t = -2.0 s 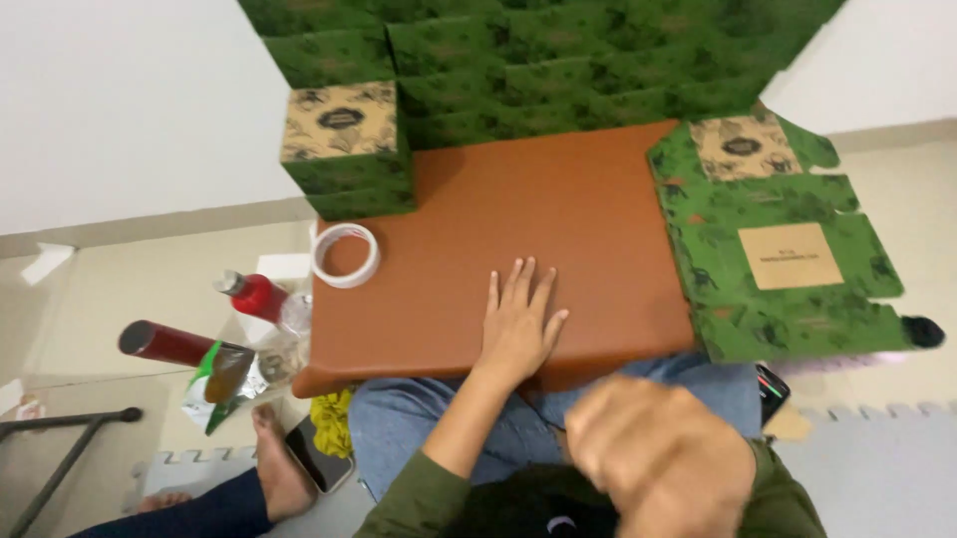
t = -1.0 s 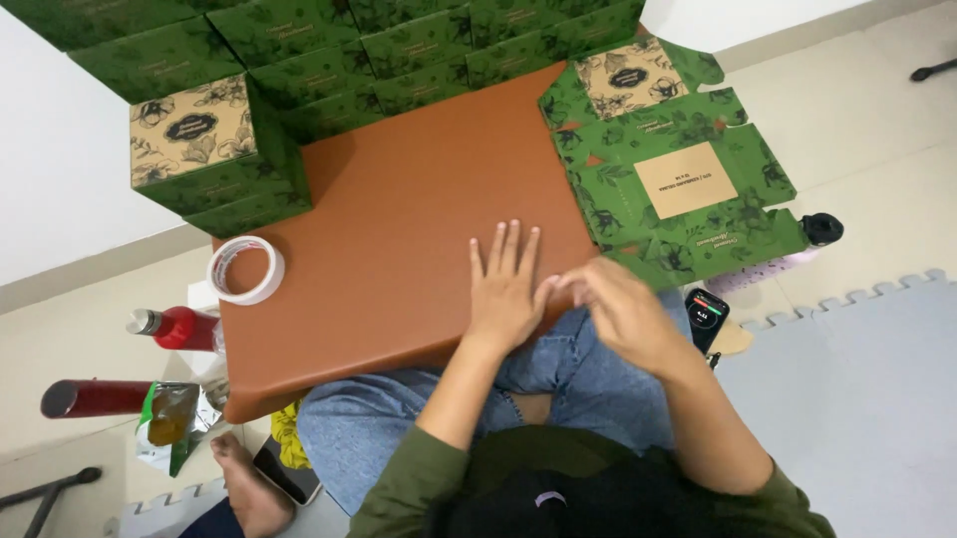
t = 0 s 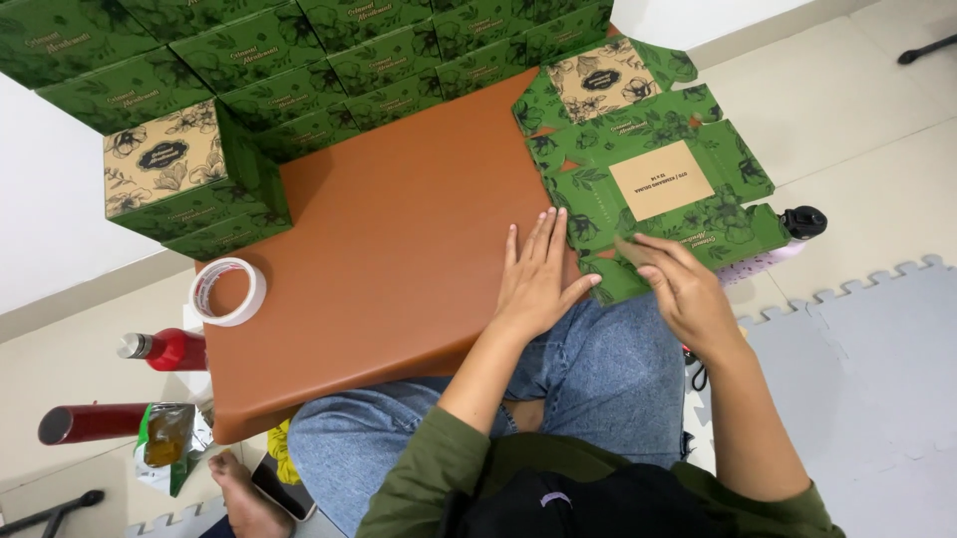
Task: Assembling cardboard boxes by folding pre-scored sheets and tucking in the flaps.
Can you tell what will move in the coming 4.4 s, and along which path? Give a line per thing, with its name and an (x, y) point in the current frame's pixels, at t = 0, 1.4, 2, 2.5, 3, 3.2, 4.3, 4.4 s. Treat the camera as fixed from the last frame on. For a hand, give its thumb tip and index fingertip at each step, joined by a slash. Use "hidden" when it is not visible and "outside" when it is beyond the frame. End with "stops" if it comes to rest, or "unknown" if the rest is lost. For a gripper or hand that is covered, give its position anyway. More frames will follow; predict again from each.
green printed cardboard box sheet: (649, 167) (433, 233) (436, 233) (426, 230) (422, 226) stops
left hand: (601, 278)/(564, 213) (369, 363)/(374, 356) (372, 308)/(346, 300) (370, 308)/(346, 302) (364, 306)/(344, 301) (354, 308)/(341, 298) (361, 305)/(348, 297) (362, 306)/(349, 297)
right hand: (641, 268)/(629, 252) (504, 341)/(520, 275) (496, 263)/(503, 218) (369, 344)/(369, 293) (488, 301)/(502, 254) (448, 307)/(467, 257) (398, 332)/(409, 282) (370, 347)/(376, 296)

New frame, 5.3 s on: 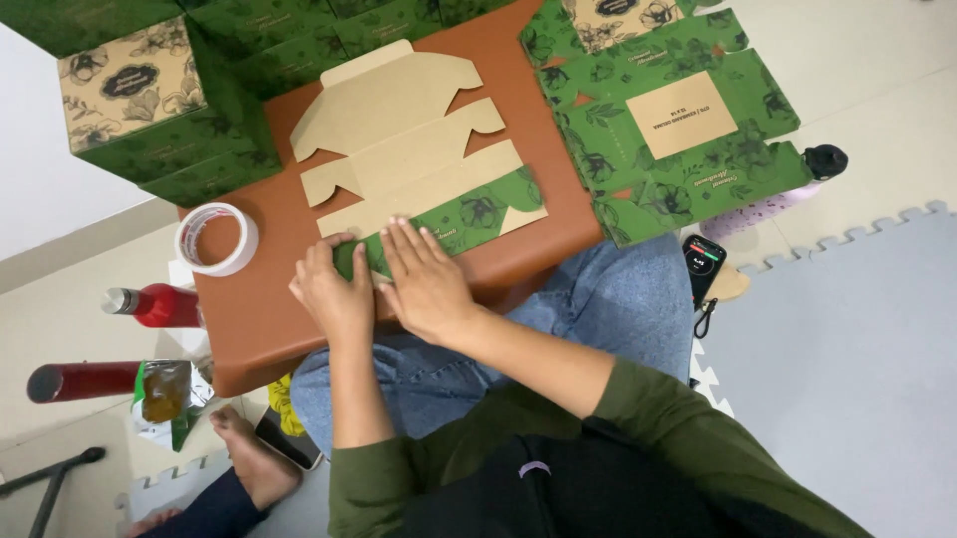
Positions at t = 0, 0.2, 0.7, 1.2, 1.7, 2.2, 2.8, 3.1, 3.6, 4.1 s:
green printed cardboard box sheet: (413, 169) (413, 168) (418, 185) (417, 239) (414, 214) (418, 212) (421, 210) (415, 213) (420, 217) (412, 208)
left hand: (363, 249)/(350, 241) (364, 250)/(350, 242) (377, 275)/(367, 269) (364, 347)/(365, 325) (359, 261)/(321, 261) (346, 258)/(316, 263) (350, 258)/(321, 263) (346, 261)/(316, 260) (331, 175)/(321, 160) (417, 229)/(386, 188)
right hand: (381, 285)/(384, 231) (400, 266)/(404, 219) (482, 289)/(507, 199) (555, 244)/(541, 227) (482, 207)/(475, 171) (378, 261)/(373, 213) (364, 281)/(352, 235) (421, 236)/(405, 200) (494, 261)/(488, 232) (456, 283)/(489, 207)

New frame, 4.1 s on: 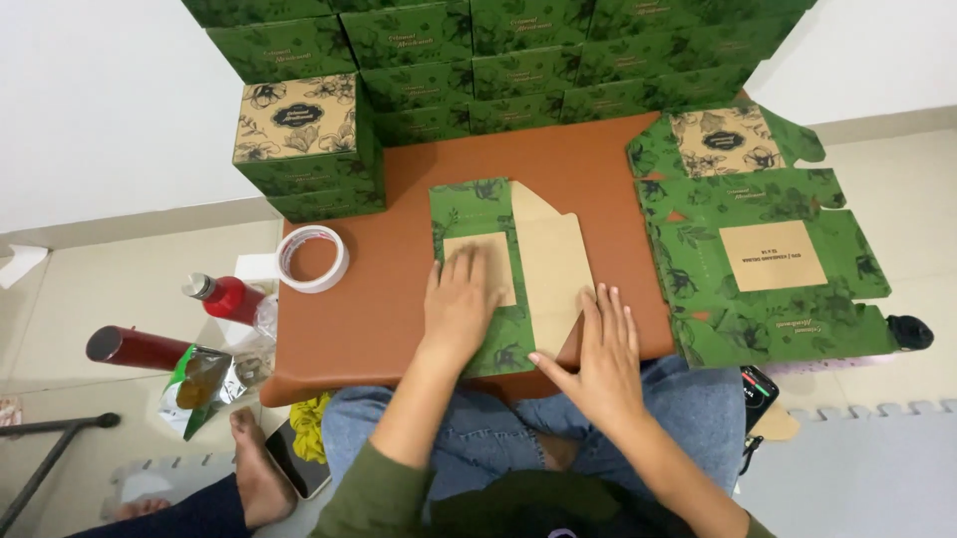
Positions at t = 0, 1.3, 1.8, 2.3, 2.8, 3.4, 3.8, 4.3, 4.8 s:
green printed cardboard box sheet: (505, 275) (508, 279) (502, 277) (513, 291) (482, 303) (491, 297) (488, 304) (500, 218) (505, 229)
left hand: (502, 293)/(483, 249) (516, 309)/(499, 269) (530, 308)/(499, 256) (434, 336)/(417, 280) (446, 339)/(441, 297) (447, 330)/(444, 296) (444, 334)/(440, 304) (511, 321)/(507, 301) (482, 293)/(479, 272)
right hand: (533, 358)/(583, 294) (542, 256)/(555, 216) (580, 301)/(568, 286) (626, 262)/(622, 233) (496, 352)/(491, 302) (479, 271)/(497, 220) (557, 361)/(538, 338) (555, 157)/(568, 118) (593, 281)/(572, 265)

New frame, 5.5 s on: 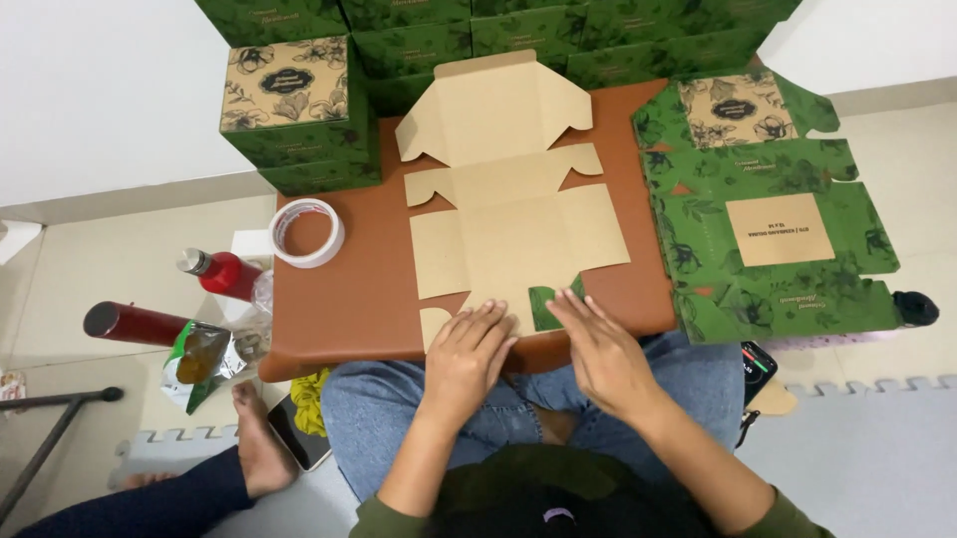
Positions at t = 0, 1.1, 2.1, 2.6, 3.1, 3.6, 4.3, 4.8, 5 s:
green printed cardboard box sheet: (511, 209) (511, 208) (508, 207) (495, 209) (493, 209) (499, 226) stops
left hand: (517, 335)/(512, 318) (426, 336)/(392, 302) (528, 309)/(546, 286) (523, 313)/(546, 302) (517, 308)/(529, 296) (509, 346)/(453, 310) (506, 243)/(500, 206) (509, 244)/(468, 207) (509, 246)/(469, 207)
right hand: (577, 332)/(546, 300) (557, 306)/(537, 286) (549, 308)/(579, 268) (553, 306)/(552, 258) (519, 237)/(523, 195) (530, 268)/(540, 222) (526, 268)/(531, 226) (521, 250)/(537, 204) (519, 241)/(536, 197)

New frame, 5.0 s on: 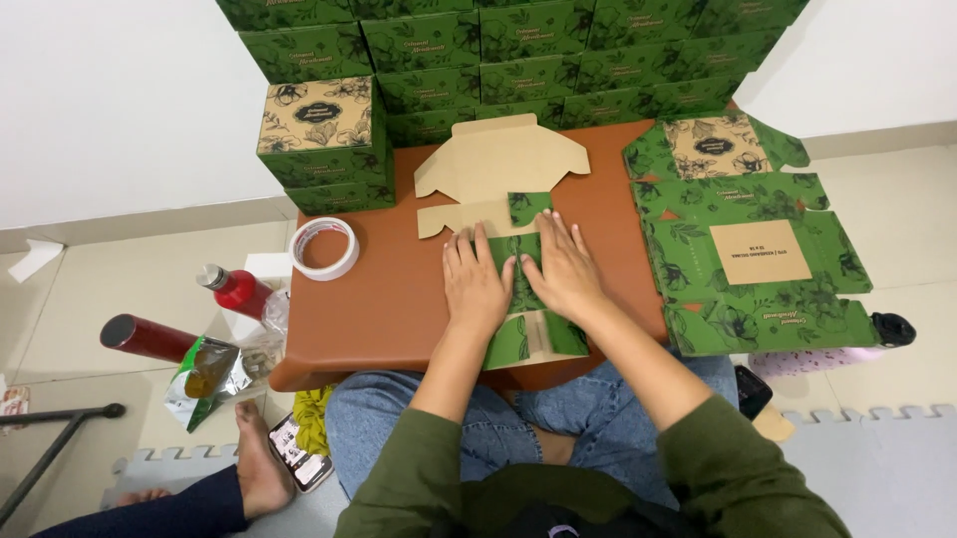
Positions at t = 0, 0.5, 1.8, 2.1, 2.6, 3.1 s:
left hand: (515, 262)/(479, 225) (515, 260)/(474, 222) (488, 211)/(463, 197) (486, 213)/(463, 197) (484, 214)/(447, 164) (482, 173)/(479, 147)
right hand: (525, 257)/(540, 218) (531, 210)/(531, 186) (529, 201)/(517, 174) (518, 173)/(514, 150) stops

